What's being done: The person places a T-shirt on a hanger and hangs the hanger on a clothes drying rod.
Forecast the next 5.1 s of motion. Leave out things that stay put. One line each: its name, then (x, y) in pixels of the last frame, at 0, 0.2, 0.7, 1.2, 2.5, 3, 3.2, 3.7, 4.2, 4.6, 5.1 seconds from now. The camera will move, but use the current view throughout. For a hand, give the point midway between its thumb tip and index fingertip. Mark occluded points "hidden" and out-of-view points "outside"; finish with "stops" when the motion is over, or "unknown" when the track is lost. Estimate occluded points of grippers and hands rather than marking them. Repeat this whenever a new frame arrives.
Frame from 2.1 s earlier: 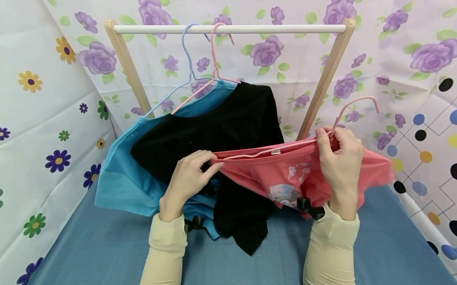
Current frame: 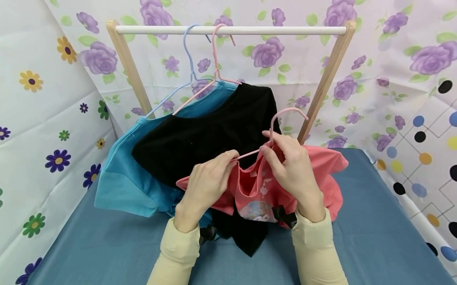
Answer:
pink T-shirt: (268, 190) (265, 188) (247, 185) (247, 185) (252, 181) (252, 179) (252, 179) (252, 179) (247, 176) (238, 174) (232, 170)
pink wire hanger: (271, 141) (260, 137) (232, 127) (225, 127) (242, 113) (247, 109) (248, 109) (251, 110) (244, 106) (233, 104) (224, 96)
left hand: (235, 160) (227, 156) (200, 149) (192, 148) (184, 154) (179, 151) (179, 150) (178, 148) (171, 148) (163, 149) (156, 147)
right hand: (260, 142) (267, 140) (280, 147) (287, 155) (320, 149) (317, 146) (316, 144) (317, 144) (320, 134) (311, 131) (302, 124)

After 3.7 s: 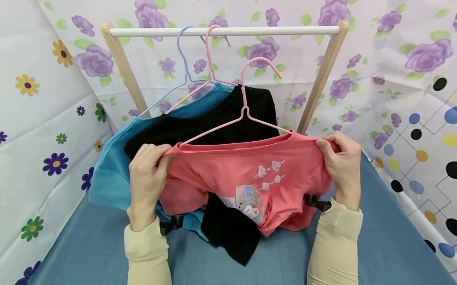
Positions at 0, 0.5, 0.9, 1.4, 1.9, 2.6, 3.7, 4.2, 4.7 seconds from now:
pink T-shirt: (248, 179) (243, 176) (235, 174) (228, 170) (229, 165) (236, 148) (239, 151) (236, 153) (235, 155)
pink wire hanger: (246, 110) (239, 107) (228, 104) (219, 97) (217, 89) (222, 63) (237, 69) (232, 74) (231, 75)
left hand: (174, 149) (167, 149) (159, 150) (152, 149) (154, 147) (167, 127) (182, 121) (178, 127) (172, 130)
right hand: (312, 143) (315, 133) (307, 130) (298, 124) stops

